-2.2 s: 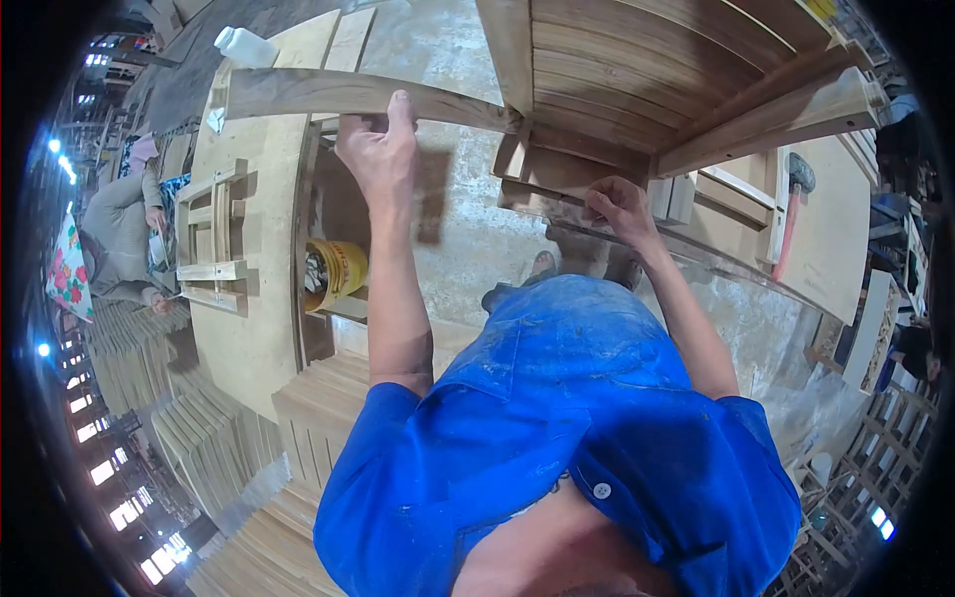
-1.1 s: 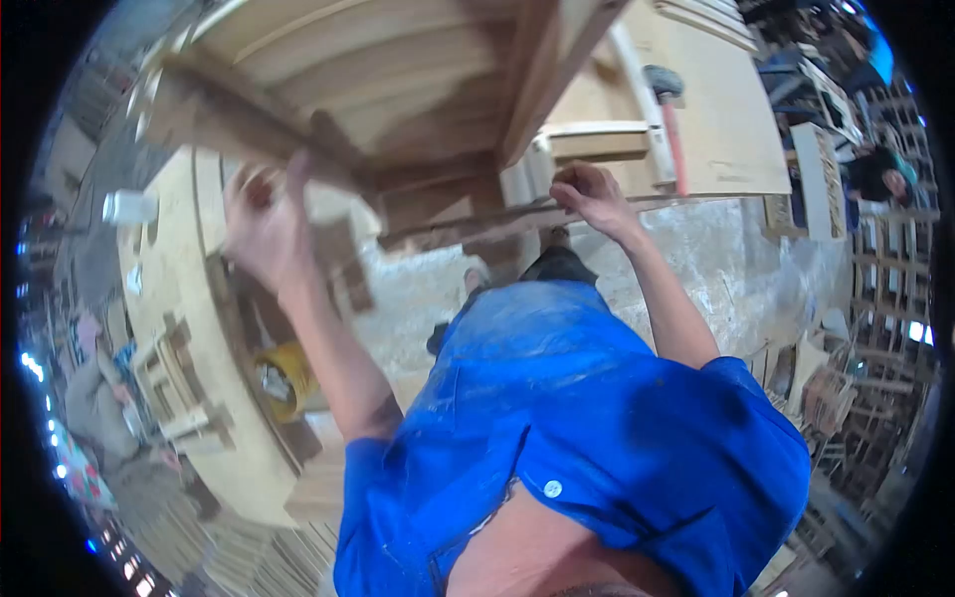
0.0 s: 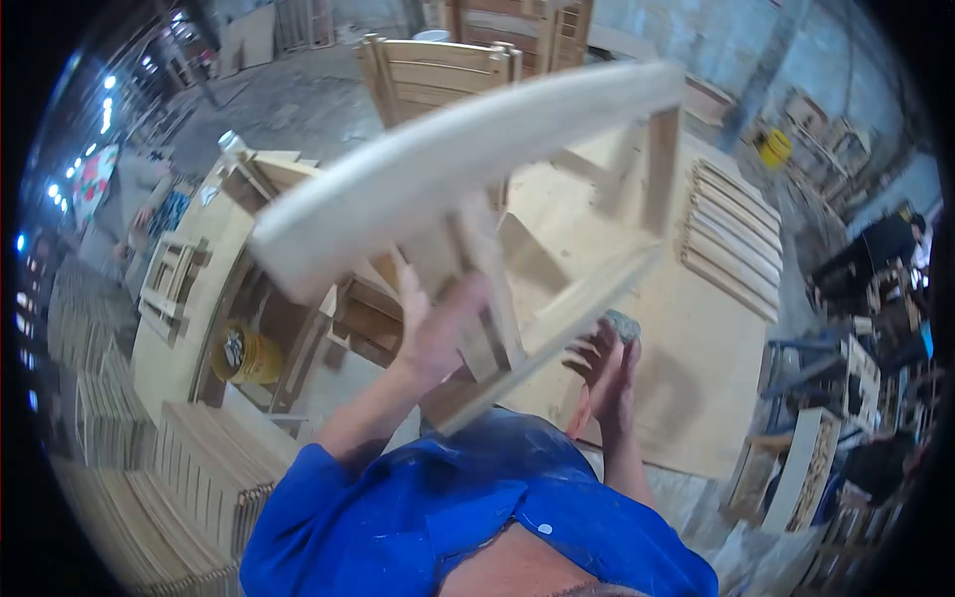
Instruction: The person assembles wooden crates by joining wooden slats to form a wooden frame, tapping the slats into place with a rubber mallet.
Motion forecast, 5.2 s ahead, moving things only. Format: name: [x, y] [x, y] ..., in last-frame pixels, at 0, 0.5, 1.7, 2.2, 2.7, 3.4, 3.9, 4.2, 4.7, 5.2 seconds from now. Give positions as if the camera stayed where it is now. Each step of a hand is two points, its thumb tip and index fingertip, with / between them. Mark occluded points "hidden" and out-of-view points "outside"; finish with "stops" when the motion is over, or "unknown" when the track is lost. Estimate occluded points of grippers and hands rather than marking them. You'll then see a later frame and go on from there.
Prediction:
wooden chair side frame: [492, 224] [327, 152] [368, 140] [368, 160] [369, 180] [372, 202] [311, 131] stops
rubber mallet with red handle: [609, 351] [609, 351] [609, 351] [638, 250] [661, 99] [530, 28] [573, 23] [577, 16] outside [417, 4]
left hand: [475, 286]/[483, 256] [206, 140]/[239, 140] [480, 38]/[485, 27] unknown
right hand: [634, 343]/[600, 326] [437, 60]/[430, 73] [497, 88]/[519, 85] unknown

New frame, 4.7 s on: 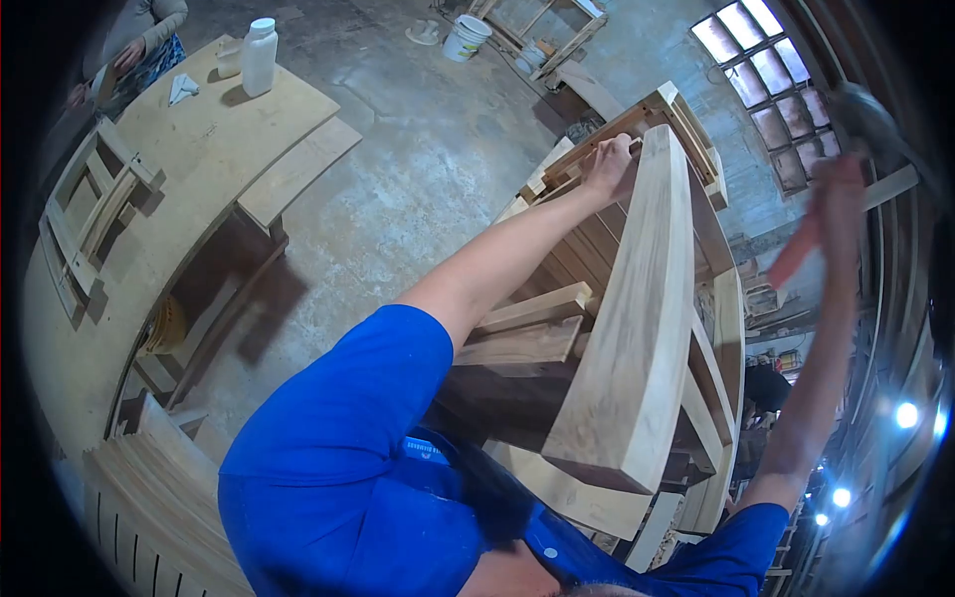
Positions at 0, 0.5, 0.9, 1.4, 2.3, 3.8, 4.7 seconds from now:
slatted wooden chair assembly: [537, 351] [537, 351] [537, 351] [646, 392] [615, 387] [615, 387] [625, 366]
wooden chair side frame: [664, 313] [664, 313] [664, 313] [710, 319] [699, 323] stops
rubber mallet with red handle: [839, 172] [713, 181] [797, 316] [856, 430] [633, 492] [768, 464] hidden
left hand: [644, 155]/[629, 151] [644, 172]/[628, 141] [528, 322]/[522, 257] [656, 321]/[650, 281] [624, 370]/[616, 304] [757, 382]/[738, 360] [625, 426]/[631, 393]
right hand: [809, 170]/[809, 173] [709, 192]/[715, 186] [792, 304]/[795, 299] [873, 367]/[896, 339] [634, 499]/[645, 485] [791, 465]/[793, 453] [890, 421]/[908, 395]

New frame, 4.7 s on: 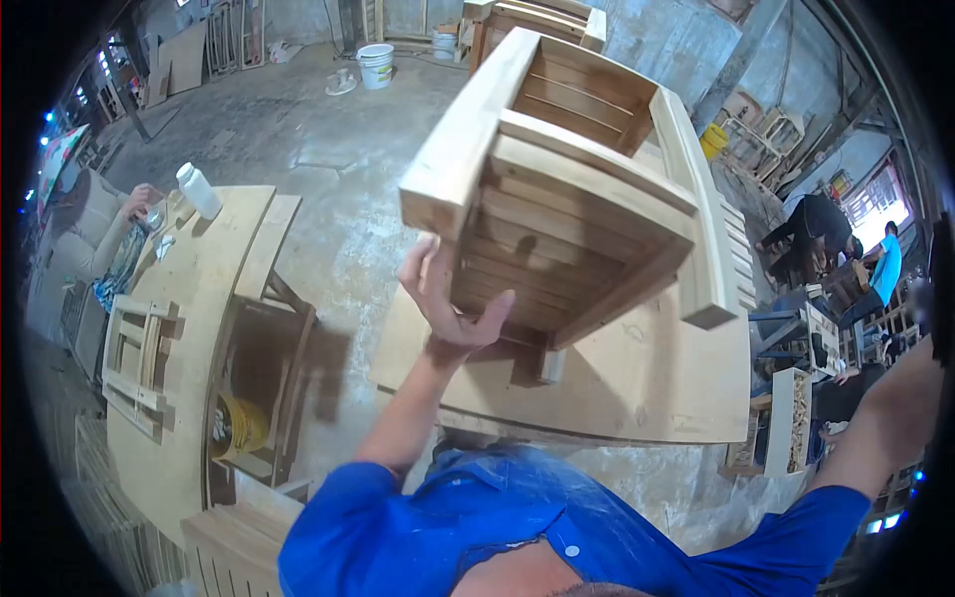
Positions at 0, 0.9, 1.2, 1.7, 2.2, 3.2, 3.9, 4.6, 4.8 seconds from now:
slatted wooden chair assembly: [560, 246] [529, 231] [593, 283] [602, 247] [625, 138] [646, 137] stops
wooden chair side frame: [582, 149] [559, 156] [613, 196] [648, 192] [663, 76] hidden hidden [652, 55] [652, 55]
rubber mallet with red handle: hidden [722, 322] [676, 377] [658, 412] stops
left hand: [519, 300]/[463, 258] [492, 246]/[479, 235] [583, 330]/[552, 313] [600, 264]/[585, 240] [619, 118]/[587, 88] [718, 395]/[719, 372] [735, 392]/[739, 370] [781, 362]/[784, 344] [782, 351]/[781, 336]

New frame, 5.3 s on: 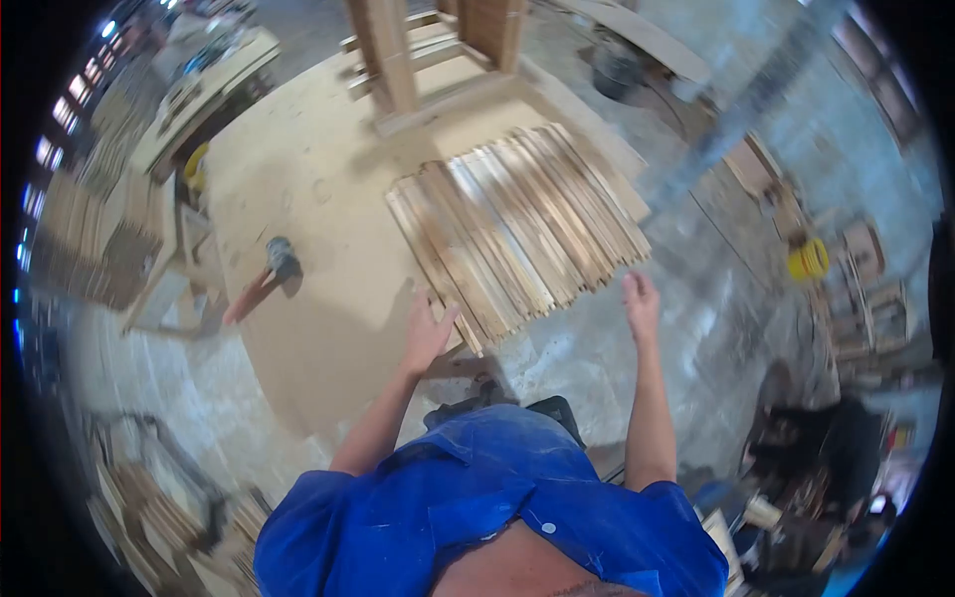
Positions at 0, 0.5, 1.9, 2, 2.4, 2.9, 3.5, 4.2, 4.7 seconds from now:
stack of curved wooden slats: [519, 231] [513, 227] [353, 319] [346, 291] stops
left hand: [452, 307]/[417, 284] [479, 272]/[432, 283] [331, 462]/[298, 475] [386, 506]/[366, 519] [459, 557]/[461, 562] [270, 552]/[275, 556] [234, 483]/[243, 492] [167, 378]/[176, 387] [177, 368]/[179, 376]
right hand: [626, 278]/[627, 273] [582, 185]/[593, 175] [439, 264]/[450, 249] [436, 287]/[448, 272] [296, 458]/[297, 448] [223, 517]/[228, 512] [191, 361]/[198, 360] [173, 322]/[176, 321] [194, 316]/[196, 307]

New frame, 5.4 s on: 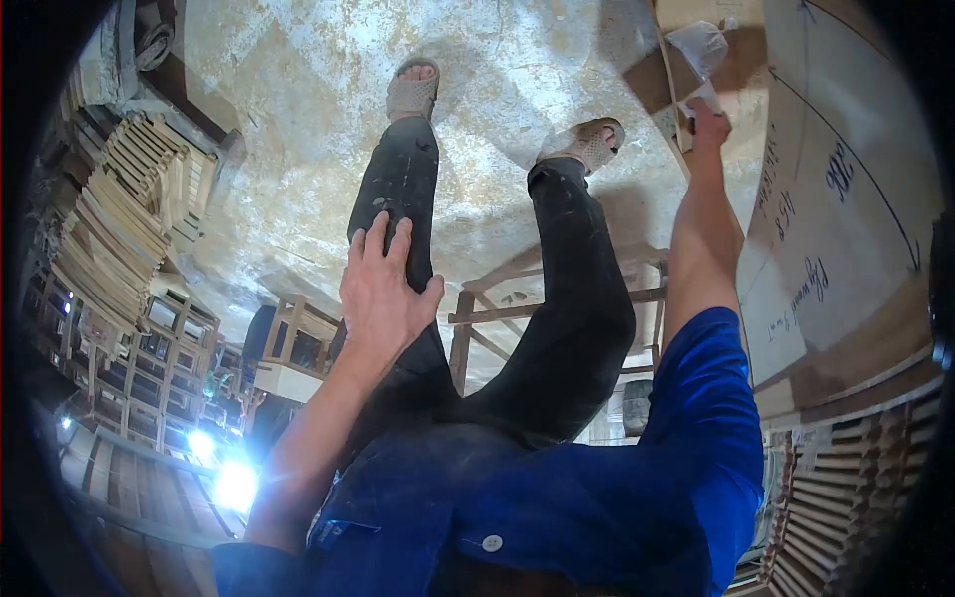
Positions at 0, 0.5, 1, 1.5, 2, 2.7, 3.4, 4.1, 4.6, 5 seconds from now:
white plastic glue bag: [698, 101] [537, 551] outside [688, 581] [719, 563] [799, 525] [800, 506] [781, 495] [759, 487] [780, 474]
left hand: [429, 280]/[401, 223] [506, 595]/[502, 498] outside outside/[726, 588] [716, 567]/[720, 557] [794, 530]/[798, 520] [795, 512]/[800, 501] [777, 497]/[779, 489] [758, 490]/[761, 484] [776, 478]/[779, 470]
right hand: [694, 98]/[703, 109] [506, 561]/[615, 535] outside [688, 586]/[701, 575] [685, 578]/[692, 575] [784, 528]/[784, 525] [806, 508]/[805, 506] [783, 495]/[781, 493] [763, 486]/[762, 484] [784, 472]/[784, 471]

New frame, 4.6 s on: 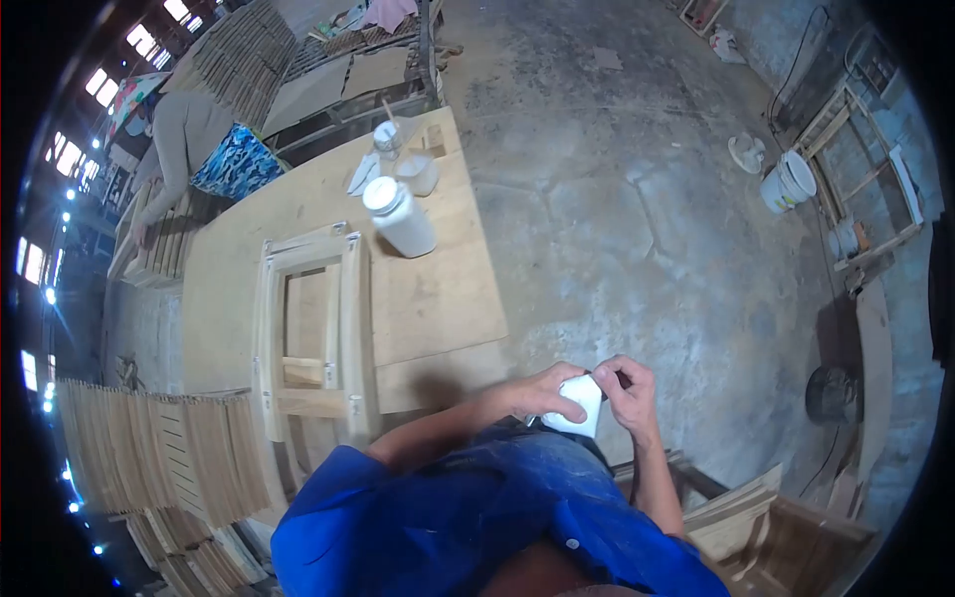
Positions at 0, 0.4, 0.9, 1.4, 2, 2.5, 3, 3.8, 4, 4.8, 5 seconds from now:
white plastic glue bag: [575, 406] [594, 286] [540, 125] [513, 52] [411, 39] [387, 49] [385, 37] [368, 37] stops
left hand: [582, 405]/[589, 387] [609, 292]/[608, 283] [547, 118]/[546, 124] [511, 46]/[514, 55] [410, 34]/[410, 41] [383, 45]/[385, 54] [382, 35]/[384, 43] [366, 34]/[368, 42] [368, 34]/[371, 43] [363, 31]/[363, 38] [365, 29]/[366, 36]
right hand: [594, 376]/[594, 377] [609, 251]/[608, 256] [683, 261]/[683, 262] [597, 74]/[595, 77] [477, 42]/[480, 45] [375, 2]/[375, 3] [329, 26]/[330, 27] [324, 25]/[324, 26] [325, 27]/[325, 30] [328, 19]/[331, 19] [330, 3]/[331, 3]

